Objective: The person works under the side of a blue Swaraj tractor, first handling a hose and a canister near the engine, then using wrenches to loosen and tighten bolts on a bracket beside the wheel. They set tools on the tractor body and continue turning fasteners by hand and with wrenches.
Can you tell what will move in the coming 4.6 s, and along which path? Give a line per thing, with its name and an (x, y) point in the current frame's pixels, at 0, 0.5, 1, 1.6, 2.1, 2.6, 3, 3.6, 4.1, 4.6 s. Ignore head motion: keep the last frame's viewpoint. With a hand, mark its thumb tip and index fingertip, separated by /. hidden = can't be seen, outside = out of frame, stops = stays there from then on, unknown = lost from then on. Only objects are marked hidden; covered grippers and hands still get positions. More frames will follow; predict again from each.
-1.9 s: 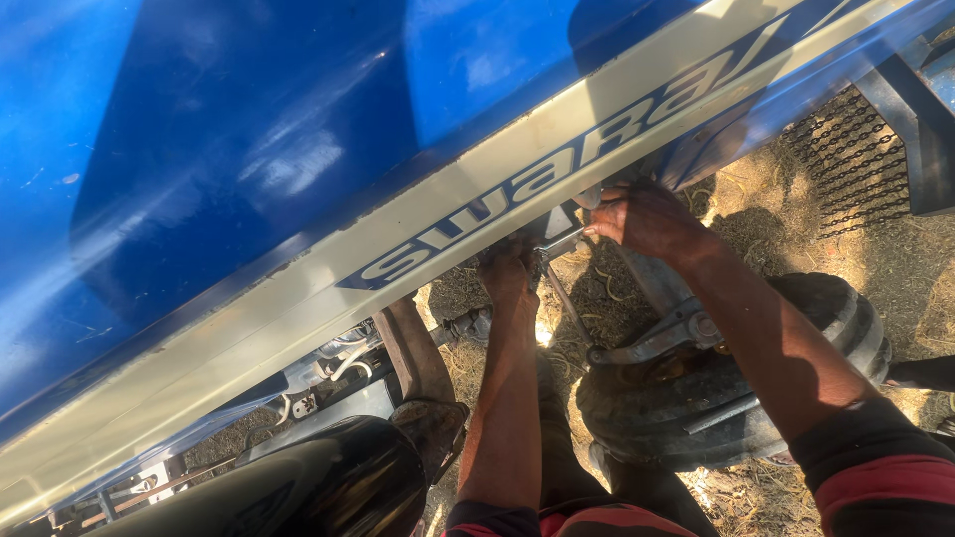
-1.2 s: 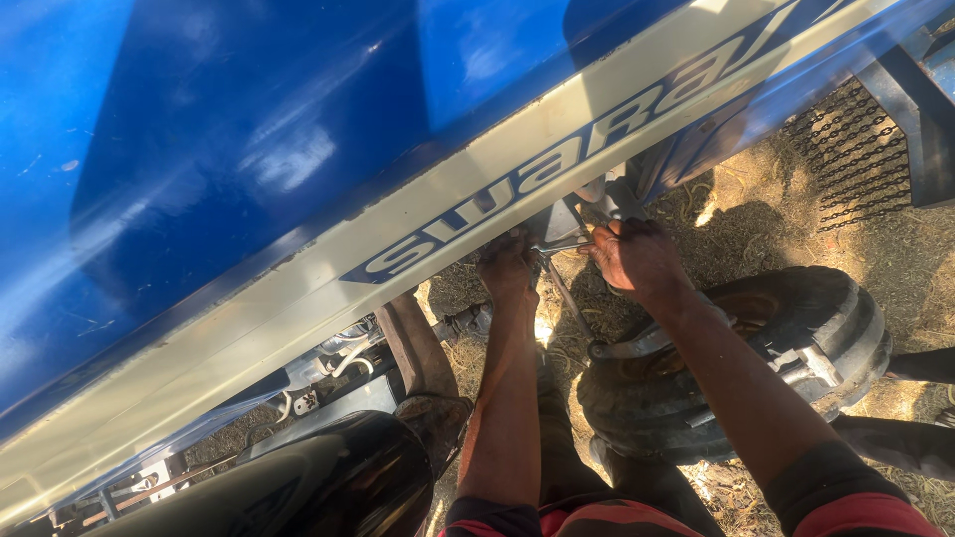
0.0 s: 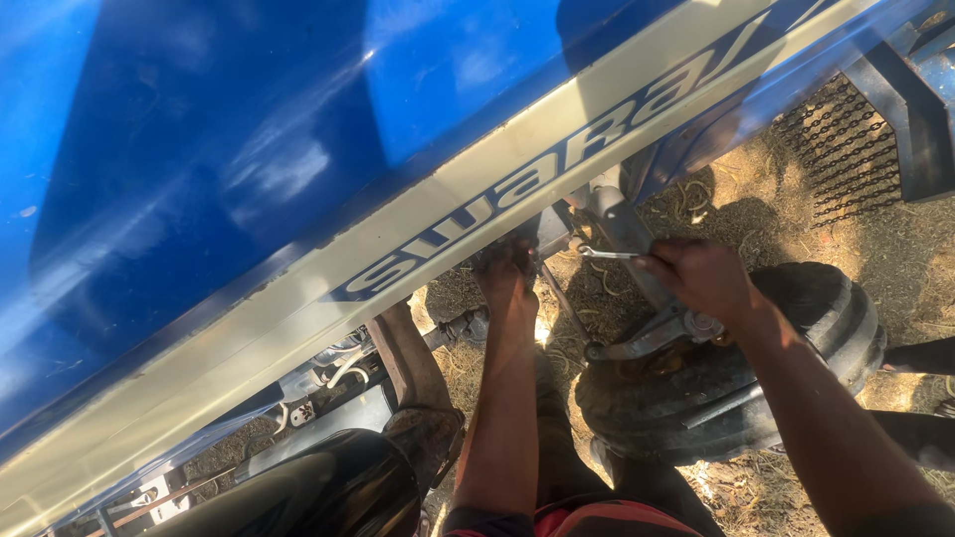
small combination wrench: (615, 255) (661, 358) (651, 360) (649, 363) (620, 325) (568, 270) (555, 270) (539, 297) (534, 304) (529, 318)
left hand: (511, 234)/(509, 231) (504, 266)/(512, 260) (495, 262)/(506, 259) (502, 250)/(506, 252) (502, 251)/(509, 254) (503, 253)/(509, 255) (506, 256)/(505, 254) (501, 252)/(506, 254) (497, 249)/(500, 248) (492, 255)/(500, 258)
right hand: (637, 265)/(652, 265) (682, 371)/(688, 374) (672, 374)/(675, 372) (670, 377)/(676, 377) (645, 337)/(656, 334) (591, 274)/(601, 259) (584, 271)/(583, 260) (556, 307)/(568, 309) (546, 312)/(559, 326) (531, 325)/(541, 336)

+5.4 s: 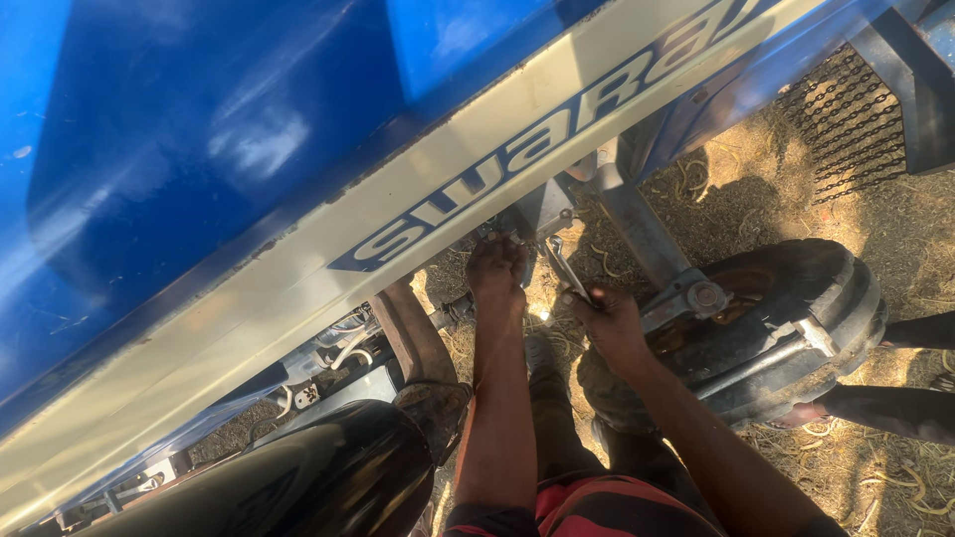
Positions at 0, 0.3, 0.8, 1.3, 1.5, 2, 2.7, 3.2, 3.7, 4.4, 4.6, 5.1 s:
small combination wrench: (570, 274) (584, 263) (564, 236) (573, 221) (553, 216) hidden hidden hidden hidden hidden hidden hidden
left hand: (496, 240)/(498, 235) (502, 241)/(507, 233) (532, 242)/(532, 234) (476, 228)/(467, 221) (490, 244)/(490, 239) (495, 243)/(485, 226) (498, 246)/(485, 231) (502, 238)/(485, 222) (506, 225)/(499, 218) (499, 217)/(501, 226) stops
right hand: (566, 299)/(569, 308) (562, 282)/(553, 283) (548, 258)/(545, 253) (559, 240)/(554, 232) (546, 228)/(544, 222) (538, 220)/(540, 222) (535, 219)/(530, 215) (530, 218)/(529, 213) (521, 227)/(525, 226) (526, 228)/(535, 231) (527, 229)/(533, 227) (526, 220)/(530, 221)

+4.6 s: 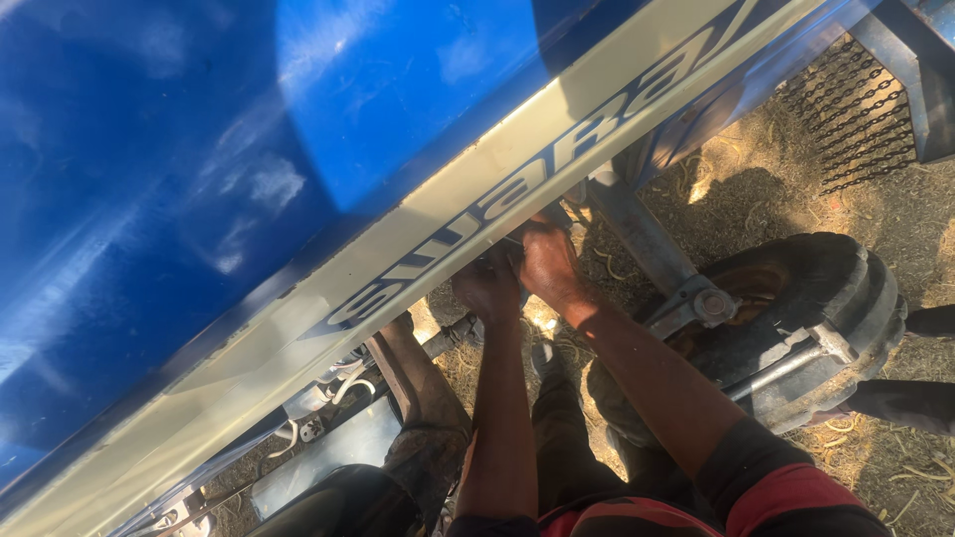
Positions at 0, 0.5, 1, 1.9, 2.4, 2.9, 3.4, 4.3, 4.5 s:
small combination wrench: hidden hidden hidden hidden hidden (580, 244) (563, 228) (553, 248) (553, 247)
left hand: (492, 240)/(492, 244) (495, 242)/(495, 245) (503, 267)/(498, 269) (509, 230)/(514, 225) (511, 238)/(515, 222) (513, 231)/(506, 232) (510, 235)/(512, 240) (502, 238)/(504, 242) (503, 240)/(499, 243)
right hand: (522, 252)/(527, 250) (520, 243)/(524, 244) (503, 238)/(504, 220) (544, 237)/(512, 236) (544, 249)/(515, 240) (619, 249)/(604, 235) (589, 221)/(583, 216) (574, 243)/(577, 237) (584, 245)/(579, 235)

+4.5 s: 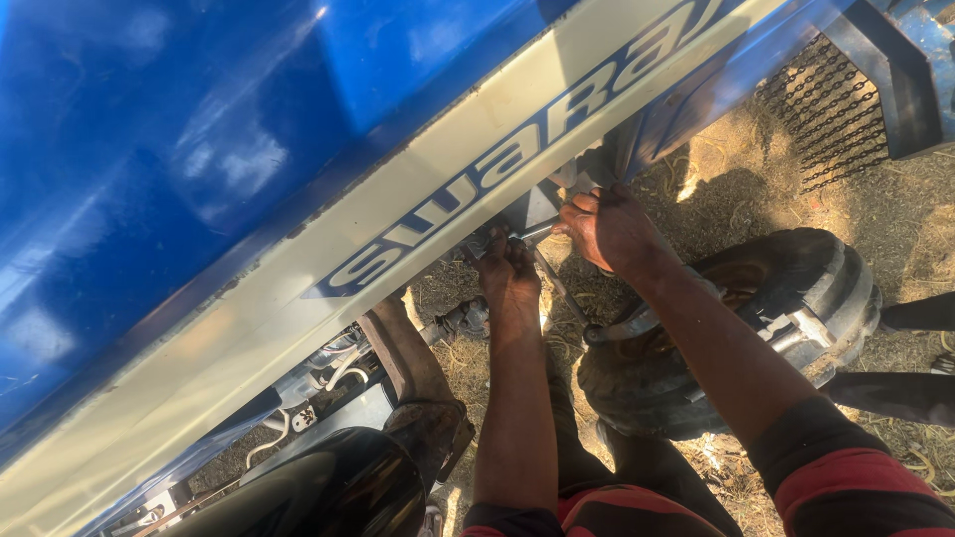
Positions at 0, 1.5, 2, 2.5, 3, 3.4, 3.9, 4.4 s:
small combination wrench: (545, 231) (540, 246) (585, 252) (629, 258) (704, 348) (704, 351) stops
left hand: (496, 226)/(492, 230) (493, 232)/(495, 232) (497, 228)/(501, 223) (503, 228)/(506, 222) (501, 233)/(505, 228) (501, 233)/(504, 230) (501, 231)/(503, 225) (511, 206)/(509, 205)
right hand: (575, 230)/(570, 220) (563, 247)/(564, 243) (558, 248)/(562, 235) (646, 270)/(649, 266) (718, 360)/(719, 359) (718, 363)/(720, 365) (717, 368)/(721, 375) (718, 369)/(722, 376)

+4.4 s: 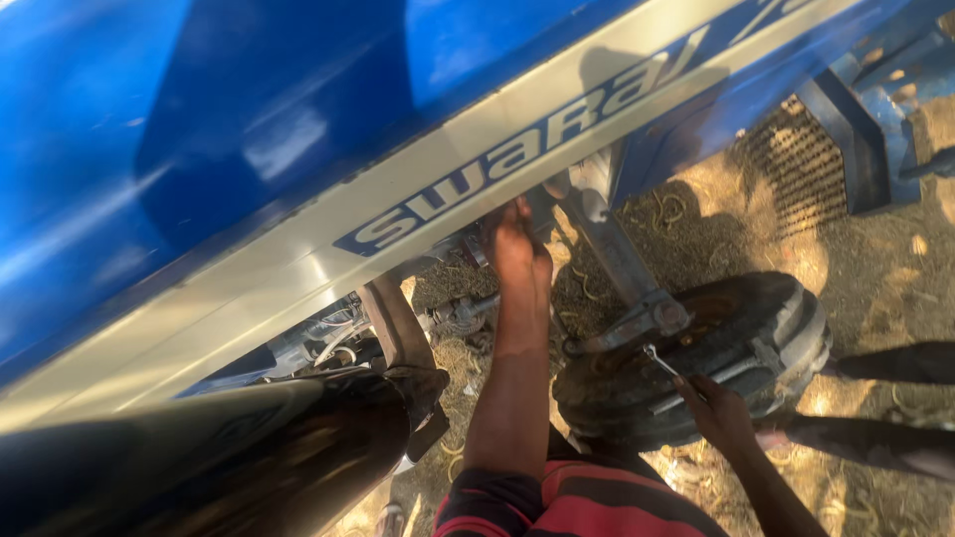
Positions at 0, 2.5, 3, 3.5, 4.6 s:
small combination wrench: (667, 368) hidden outside hidden hidden
left hand: (508, 208)/(507, 207) (458, 221)/(452, 210) (459, 222)/(451, 210) (488, 231)/(463, 218) (483, 222)/(468, 212)

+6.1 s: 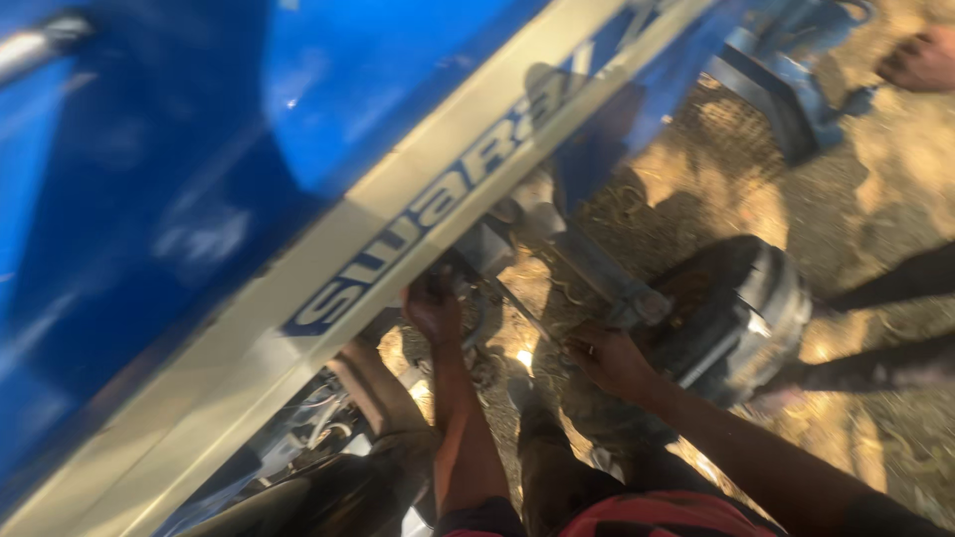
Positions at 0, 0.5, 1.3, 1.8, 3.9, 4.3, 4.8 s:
left hand: (446, 268)/(437, 271) (419, 272)/(404, 263) (457, 276)/(424, 275) (447, 256)/(438, 270) outside outside unknown
right hand: (572, 350)/(568, 339) (705, 389)/(706, 379) (683, 376)/(684, 361) (712, 393)/(712, 381) (571, 375)/(570, 362) (587, 368)/(583, 355) (565, 439)/(541, 393)

